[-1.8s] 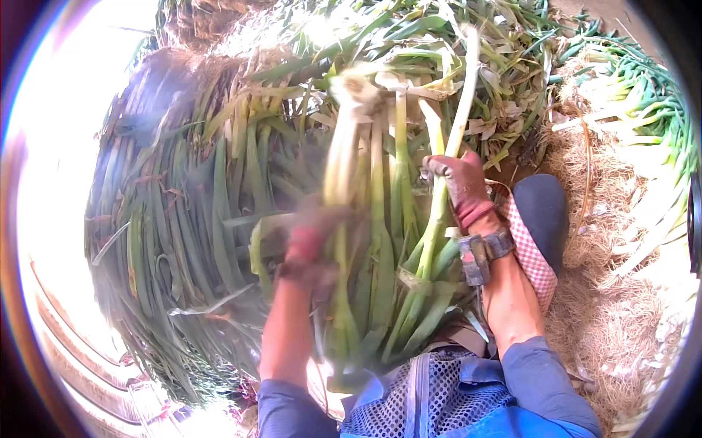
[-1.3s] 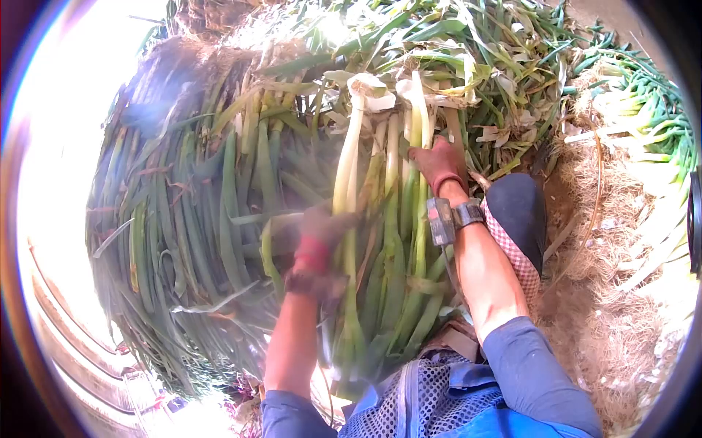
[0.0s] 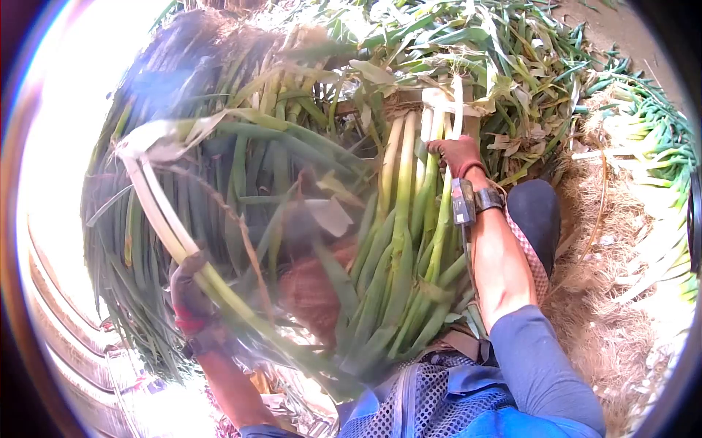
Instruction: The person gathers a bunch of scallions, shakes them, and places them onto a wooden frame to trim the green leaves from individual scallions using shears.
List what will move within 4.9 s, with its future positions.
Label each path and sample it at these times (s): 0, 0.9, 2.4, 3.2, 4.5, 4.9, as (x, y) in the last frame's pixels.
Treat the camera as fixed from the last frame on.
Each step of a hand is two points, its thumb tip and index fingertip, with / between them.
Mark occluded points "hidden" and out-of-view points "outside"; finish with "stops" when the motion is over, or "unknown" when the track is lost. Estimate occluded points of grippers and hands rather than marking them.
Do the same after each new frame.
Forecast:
bunch of peeled scallions: (406, 219) (447, 205) (199, 276) (453, 228) (313, 282) (313, 261)
left hand: (198, 254)/(199, 240) (411, 191)/(381, 171) (175, 250)/(179, 238) (159, 233)/(171, 202) (338, 334)/(277, 268) (339, 313)/(278, 256)
right hand: (430, 138)/(440, 144) (493, 155)/(492, 157) (383, 184)/(388, 189) (485, 87)/(459, 80) (317, 308)/(307, 274) (397, 122)/(346, 108)

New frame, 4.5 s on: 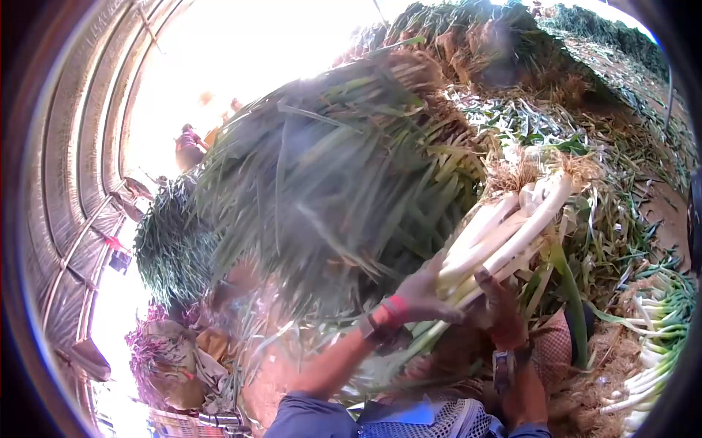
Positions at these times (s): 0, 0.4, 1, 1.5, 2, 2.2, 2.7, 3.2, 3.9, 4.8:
bunch of peeled scallions: (477, 263) (477, 256) (449, 264) (456, 275) (437, 275) (431, 261) (423, 254) (421, 257) (406, 255) (412, 264)
handful of scallion peels: hidden hidden (605, 212) (499, 207) (580, 215) (558, 251) hidden hidden hidden hidden
left hand: (457, 308)/(455, 247) (457, 301)/(447, 246) (442, 292)/(426, 246) (463, 300)/(442, 256) (433, 300)/(421, 255) (416, 291)/(399, 250) (417, 295)/(399, 252) (419, 297)/(410, 256) (408, 299)/(397, 260) (404, 300)/(385, 254)
right hand: (481, 272)/(471, 260) (551, 216)/(536, 199) (625, 169)/(622, 175) (478, 238)/(502, 232) (594, 212)/(597, 205) (566, 267)/(572, 257) (536, 195)/(542, 183) (532, 214)/(530, 216) (485, 266)/(485, 261) (601, 248)/(602, 247)

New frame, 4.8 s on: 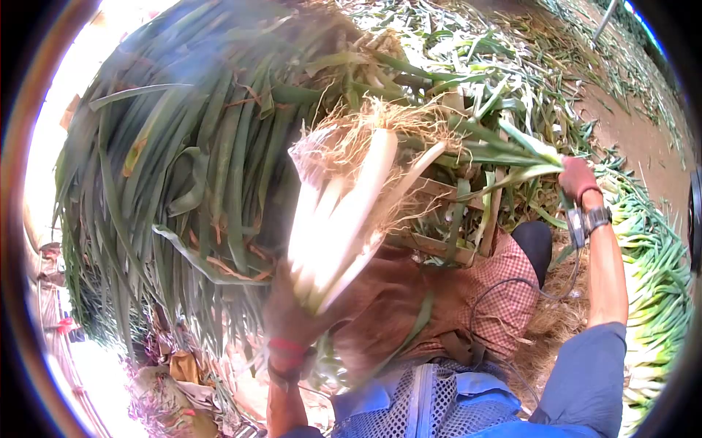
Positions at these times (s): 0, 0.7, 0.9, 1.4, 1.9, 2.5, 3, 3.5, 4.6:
bunch of peeled scallions: (324, 252) (399, 266) (400, 266) (387, 275) (370, 282) (386, 279) (411, 281) (421, 264) hidden
left hand: (332, 302)/(281, 253) (418, 285)/(362, 245) (418, 278)/(370, 238) (410, 268)/(397, 230) (420, 281)/(392, 224) (479, 317)/(483, 288) (440, 304)/(470, 265) (401, 284)/(431, 255) unknown
right hand: (564, 170)/(563, 167) (531, 132)/(531, 102) (495, 188)/(490, 136) (536, 138)/(527, 128) (469, 249)/(442, 182) (454, 254)/(452, 207) (480, 299)/(457, 234) (470, 278)/(465, 256) unknown

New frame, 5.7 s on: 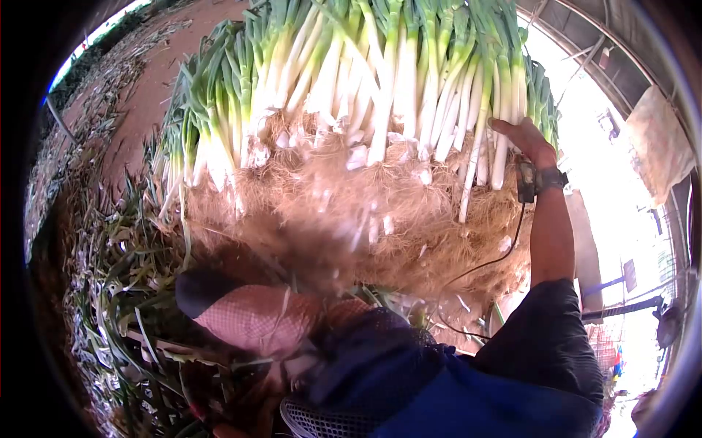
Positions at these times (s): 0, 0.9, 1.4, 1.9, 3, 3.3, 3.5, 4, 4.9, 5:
clump of loose scallion leaves: hidden hidden (125, 371) hidden (81, 307) (73, 291) hidden hidden hidden hidden
long green scallion leaf: hidden (146, 331) (146, 331) (146, 331) (146, 331) (146, 331) (159, 328) (100, 337) hidden hidden
left hand: (179, 361)/(182, 349) (210, 384)/(200, 384) (184, 352)/(168, 362) (72, 360)/(67, 357) (74, 319)/(73, 318) (124, 338)/(113, 335) (159, 346)/(150, 345) (94, 358)/(93, 373) (157, 415)/(167, 413) (161, 418)/(161, 414)
right hand: (495, 123)/(513, 119) (243, 290)/(236, 271) (240, 294)/(239, 282) (231, 284)/(233, 276) (232, 286)/(237, 280) (233, 279)/(237, 271) (217, 284)/(224, 280) (208, 288)/(214, 276) (231, 276)/(235, 271) (219, 265)/(221, 257)

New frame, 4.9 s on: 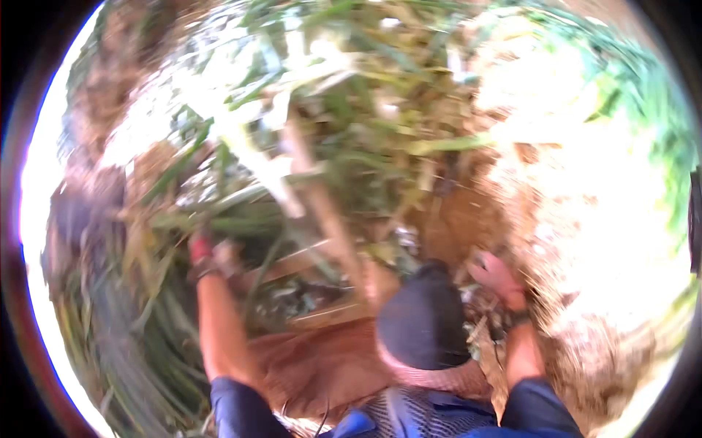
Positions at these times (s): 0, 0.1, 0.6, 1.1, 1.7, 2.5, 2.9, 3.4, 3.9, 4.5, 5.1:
metal trimming tool with orange hose: (521, 179) (521, 179) (513, 172) (452, 285) (425, 230) (326, 375) (313, 342) (294, 301) (247, 254) (272, 273) (348, 343)
single scallion: hidden hidden hidden hidden hidden hidden (209, 350) (218, 295) (215, 278) (230, 279) (237, 316)
left hand: (204, 207)/(217, 208) (205, 216)/(210, 207) (251, 294)/(251, 284) (275, 343)/(310, 302) (469, 414)/(473, 401) (288, 401)/(287, 385) (261, 371)/(266, 359) (245, 294)/(236, 287) (248, 294)/(243, 285) (263, 301)/(252, 288) (255, 331)/(240, 312)
right hand: (474, 262)/(478, 253) (487, 251)/(492, 238) (508, 194)/(527, 183) (487, 408)/(476, 391) (499, 416)/(483, 356) outside/(347, 420) (321, 397)/(303, 368) (297, 352)/(271, 321) (241, 288)/(217, 264) (264, 320)/(246, 286) (336, 389)/(317, 344)

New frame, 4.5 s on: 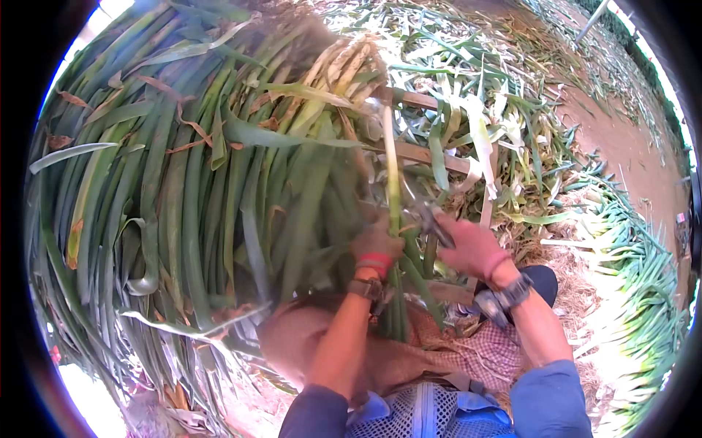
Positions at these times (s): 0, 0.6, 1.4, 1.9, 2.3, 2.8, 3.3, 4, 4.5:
metal trimming tool with orange hose: (430, 222) (459, 318) (462, 291) (459, 303) (471, 298) (455, 300) (402, 298) (360, 155) (414, 254)
single scallion: (394, 197) (407, 229) (451, 245) stops
bunch of unpeeled scallions: (318, 142) (318, 142) (318, 142) (309, 160) (353, 195) (395, 244) (377, 227) (373, 217) (378, 211)
left hand: (401, 237)/(390, 220) (412, 253)/(402, 228) (313, 274)/(273, 244) (295, 258)/(268, 242) (367, 301)/(356, 294) (415, 321)/(395, 301) (367, 246)/(360, 234) (371, 248)/(358, 234) (392, 271)/(380, 254)
right hand: (444, 247)/(440, 212) (467, 335)/(471, 290) (462, 319)/(471, 270) (465, 335)/(465, 284) (475, 334)/(477, 283) (465, 333)/(466, 282) (417, 327)/(410, 276) (373, 181)/(371, 140) (426, 292)/(422, 235)

